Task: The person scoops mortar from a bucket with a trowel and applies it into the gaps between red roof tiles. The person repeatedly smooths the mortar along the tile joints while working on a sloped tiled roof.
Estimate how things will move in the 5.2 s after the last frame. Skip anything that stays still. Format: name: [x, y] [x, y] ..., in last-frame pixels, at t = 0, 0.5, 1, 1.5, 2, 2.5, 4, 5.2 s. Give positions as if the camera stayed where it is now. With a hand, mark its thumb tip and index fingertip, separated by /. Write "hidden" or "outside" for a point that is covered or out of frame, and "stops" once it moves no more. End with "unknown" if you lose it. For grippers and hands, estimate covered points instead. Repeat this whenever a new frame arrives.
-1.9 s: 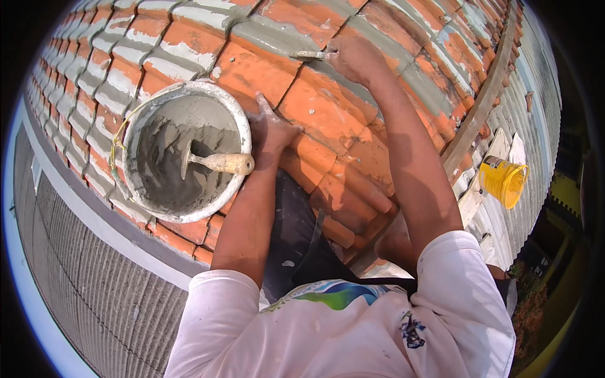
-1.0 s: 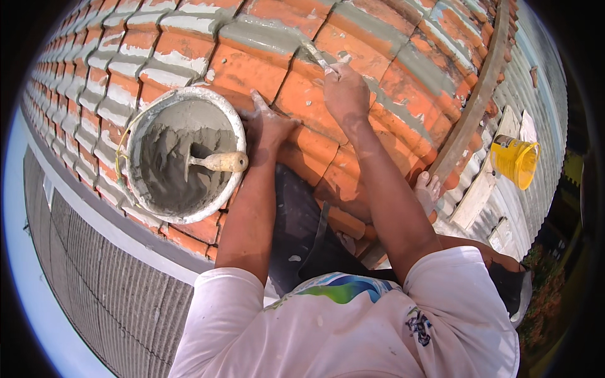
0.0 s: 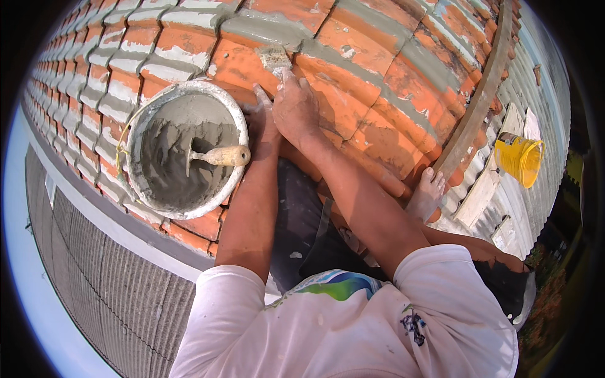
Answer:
mortar-covered paintbrush: [280, 66] [304, 58] [305, 62] [333, 48] [338, 61] [341, 62] [348, 51] [409, 86]
left hand: [262, 88]/[229, 102] [294, 111]/[251, 86] [300, 118]/[252, 88] [302, 116]/[254, 86] [301, 118]/[254, 85] [302, 117]/[253, 84] [296, 118]/[248, 84] [292, 118]/[246, 90]
right hand: [281, 90]/[288, 73] [302, 79]/[302, 74] [325, 68]/[325, 68] [349, 50]/[351, 51] [360, 62]/[359, 62] [360, 65]/[363, 64] [362, 52]/[370, 54] [423, 85]/[421, 95]

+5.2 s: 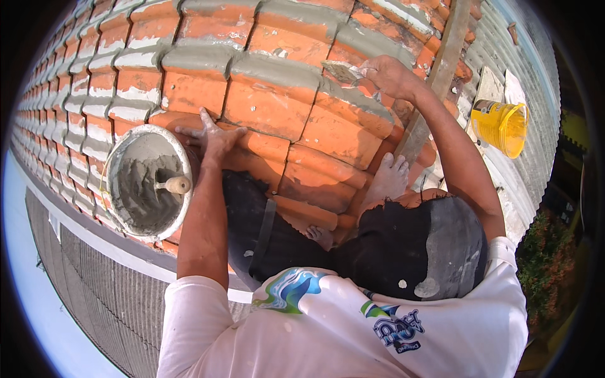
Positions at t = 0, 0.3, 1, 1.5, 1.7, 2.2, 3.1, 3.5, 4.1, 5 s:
mortar-covered paintbrush: [350, 73] [332, 90] [346, 80] [542, 118] [510, 140] [518, 136] [388, 102] [392, 116] [379, 103] [408, 116]
right hand: [363, 68]/[366, 80] [345, 96]/[344, 96] [366, 84]/[366, 84] [542, 132]/[540, 139] [515, 142]/[519, 147] [526, 147]/[526, 150] [405, 105]/[405, 104] [408, 122]/[409, 124] [399, 107]/[395, 104] [420, 116]/[423, 118]

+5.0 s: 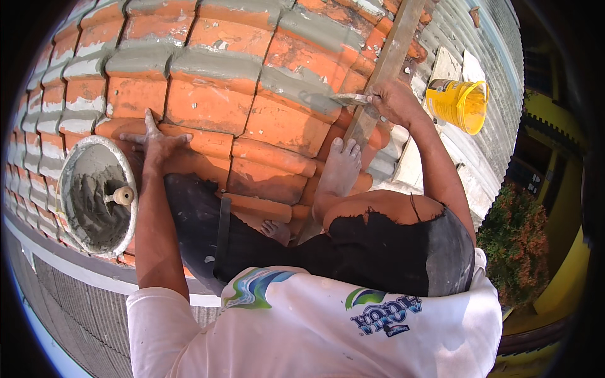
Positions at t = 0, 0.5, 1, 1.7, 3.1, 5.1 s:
mortar-covered paintbrush: [357, 98] [343, 85] [484, 97] [458, 113] [424, 182] hidden
white-rimmed mortar bucket: [98, 196] [98, 196] [98, 196] [98, 196] [98, 196] [142, 176]
small yellow bucket: [458, 105] [458, 105] [458, 105] [459, 101] [432, 169] [380, 199]
left hand: [187, 138]/[145, 110] [187, 136]/[146, 108] [183, 138]/[145, 109] [180, 138]/[143, 112] [178, 135]/[141, 112] [175, 211]/[155, 225]
right hand: [370, 98]/[373, 99] [355, 92]/[356, 94] [488, 113]/[488, 114] [469, 118]/[474, 123] [417, 187]/[417, 177] [226, 140]/[217, 118]

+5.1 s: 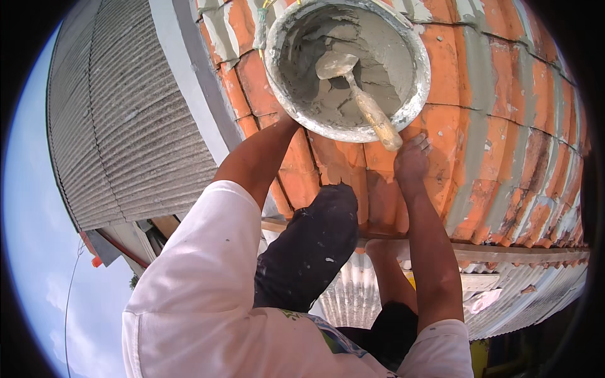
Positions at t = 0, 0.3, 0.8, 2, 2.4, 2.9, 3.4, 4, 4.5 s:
wooden-handled trowel: [359, 94] [359, 94] [359, 94] [359, 94] [235, 112] [246, 121] [231, 152] [407, 75] [405, 84]
white-rimmed mortar bucket: [346, 68] [336, 77] [357, 70] [219, 100] [219, 104] [225, 104] stops
left hand: [316, 109]/[285, 86] [322, 102]/[295, 81] [313, 86]/[307, 81] [185, 99]/[201, 92] [186, 106]/[200, 100] [210, 142]/[208, 129] [210, 143]/[207, 129] [241, 208]/[246, 196] [286, 237]/[291, 216]
right hand: [407, 149]/[423, 135] [408, 146]/[423, 133] [437, 114]/[431, 120] [262, 112]/[276, 103] [242, 132]/[246, 124] [241, 142]/[250, 142] [234, 158]/[239, 167] [387, 79]/[402, 82] [381, 97]/[397, 98]

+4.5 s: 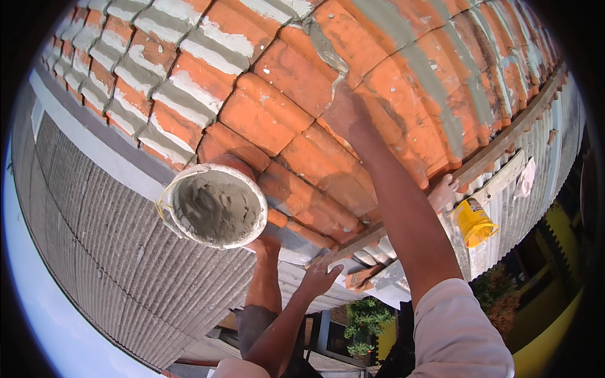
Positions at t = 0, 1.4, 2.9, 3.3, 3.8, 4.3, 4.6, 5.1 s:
wooden-handled trowel: [337, 77] [327, 78] [314, 65] [316, 65] [278, 190] [280, 201] [301, 217] [365, 100]
left hand: [342, 267]/[334, 248] [349, 265]/[342, 246] [346, 265]/[341, 243] [351, 268]/[345, 245] [264, 237]/[259, 229] [270, 237]/[263, 226] [273, 238]/[273, 232] [301, 236]/[290, 228]
right hand: [329, 105]/[341, 95] [325, 97]/[332, 90] [292, 90]/[306, 81] [296, 96]/[309, 85] [267, 225]/[270, 219] [254, 226]/[266, 220] [281, 238]/[291, 239] [354, 120]/[361, 113]

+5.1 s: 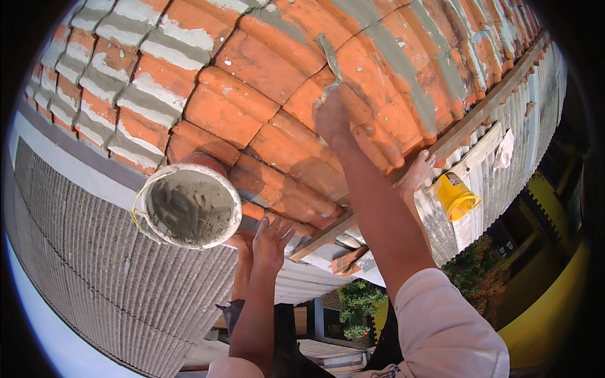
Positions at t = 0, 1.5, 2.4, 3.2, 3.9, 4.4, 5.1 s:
wooden-handled trowel: [333, 83] [324, 90] [219, 199] [350, 100] [327, 100] [314, 78] [313, 63]
left hand: [279, 227]/[267, 219] [247, 229]/[246, 225] [230, 233]/[238, 226] [264, 260]/[244, 245] [272, 286]/[233, 279] stops
right hand: [321, 103]/[328, 95] [313, 112]/[324, 106] [238, 215]/[244, 211] [335, 121]/[343, 117] [309, 120]/[319, 115] [295, 103]/[307, 98] [309, 91]/[315, 84]

